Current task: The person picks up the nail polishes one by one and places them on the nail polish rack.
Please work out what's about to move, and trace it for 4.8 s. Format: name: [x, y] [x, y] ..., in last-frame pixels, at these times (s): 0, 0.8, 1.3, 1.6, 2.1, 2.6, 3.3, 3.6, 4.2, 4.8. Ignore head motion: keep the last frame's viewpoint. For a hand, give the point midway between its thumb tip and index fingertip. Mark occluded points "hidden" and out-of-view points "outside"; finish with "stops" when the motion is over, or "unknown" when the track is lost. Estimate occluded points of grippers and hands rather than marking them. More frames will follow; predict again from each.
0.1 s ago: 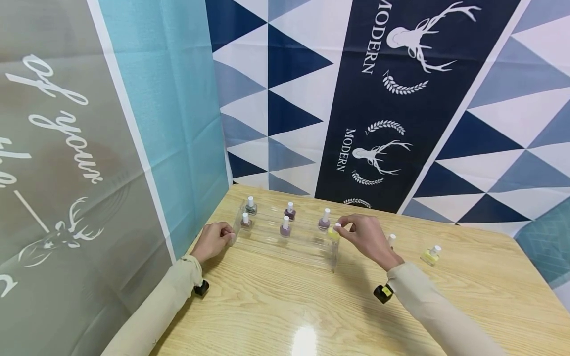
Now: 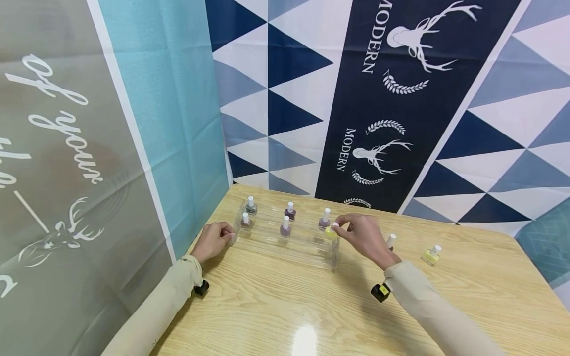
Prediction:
yellow nail polish bottle: [331, 232] [324, 235] stops
right hand: [343, 228] [335, 230] [333, 234] [332, 234] [331, 235] [336, 233] [373, 230] [392, 229] [435, 235] [445, 243]

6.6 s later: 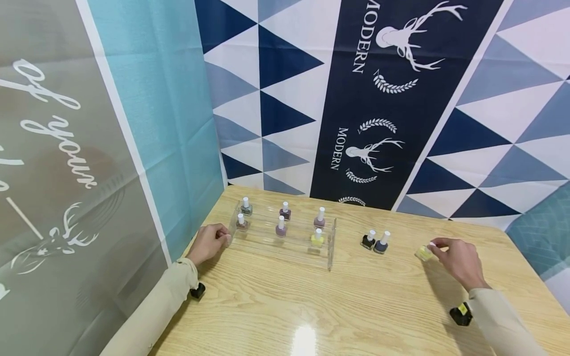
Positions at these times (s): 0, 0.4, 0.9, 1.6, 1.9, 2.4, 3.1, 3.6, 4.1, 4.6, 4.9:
yellow nail polish bottle: [425, 252] [423, 251] [421, 252] [416, 253] [414, 253] [410, 253] [403, 254] [397, 254] [392, 255] [385, 254] [381, 254]
right hand: [439, 246] [437, 246] [434, 246] [429, 248] [427, 248] [423, 248] [417, 248] [413, 248] [407, 248] [401, 247] [397, 247]

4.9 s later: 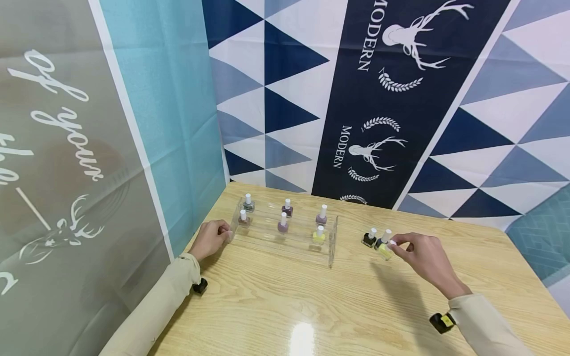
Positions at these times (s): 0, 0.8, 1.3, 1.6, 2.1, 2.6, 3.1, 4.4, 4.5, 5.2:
yellow nail polish bottle: [386, 250] [378, 248] [372, 247] [368, 246] [361, 244] [352, 243] [345, 242] [321, 239] [320, 239] [305, 238]
right hand: [399, 245] [391, 244] [386, 243] [381, 242] [373, 241] [365, 239] [357, 238] [333, 234] [332, 234] [316, 233]

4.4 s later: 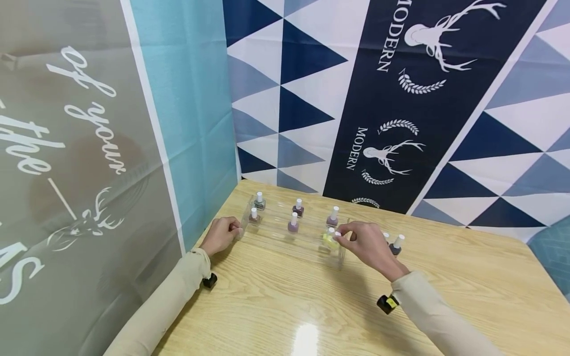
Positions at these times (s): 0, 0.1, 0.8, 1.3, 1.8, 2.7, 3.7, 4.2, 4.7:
yellow nail polish bottle: [332, 241] [330, 241] [315, 239] [303, 238] [293, 237] [278, 236] [262, 232] [256, 230] [253, 230]
right hand: [345, 237] [343, 237] [327, 235] [313, 234] [303, 233] [287, 231] [272, 226] [265, 224] [262, 225]

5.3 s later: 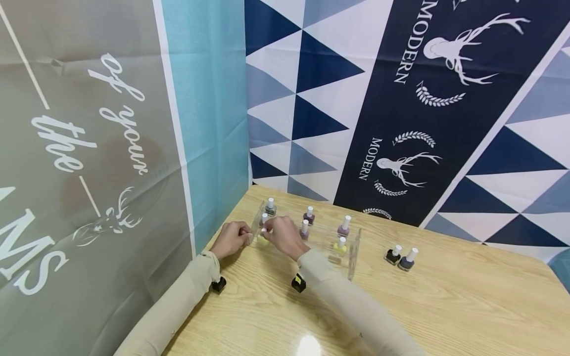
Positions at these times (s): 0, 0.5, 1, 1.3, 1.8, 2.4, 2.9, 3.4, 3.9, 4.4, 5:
right hand: [271, 232] [270, 231] [268, 230] [270, 231] [286, 228] [313, 225] [330, 225] [348, 227] [373, 229] [399, 235] [421, 245]

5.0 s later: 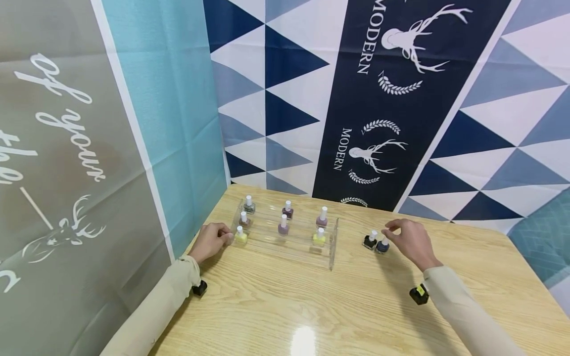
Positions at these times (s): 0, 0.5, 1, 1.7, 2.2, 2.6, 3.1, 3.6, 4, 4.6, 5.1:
dark blue-gray nail polish bottle: [383, 245] [384, 244] [384, 245] [384, 245] [383, 245] [384, 247] [382, 247] [378, 249] [375, 250] [373, 252] [370, 254]
right hand: [394, 229] [395, 233] [396, 235] [396, 236] [397, 236] [397, 237] [395, 237] [393, 240] [389, 241] [387, 243] [385, 244]

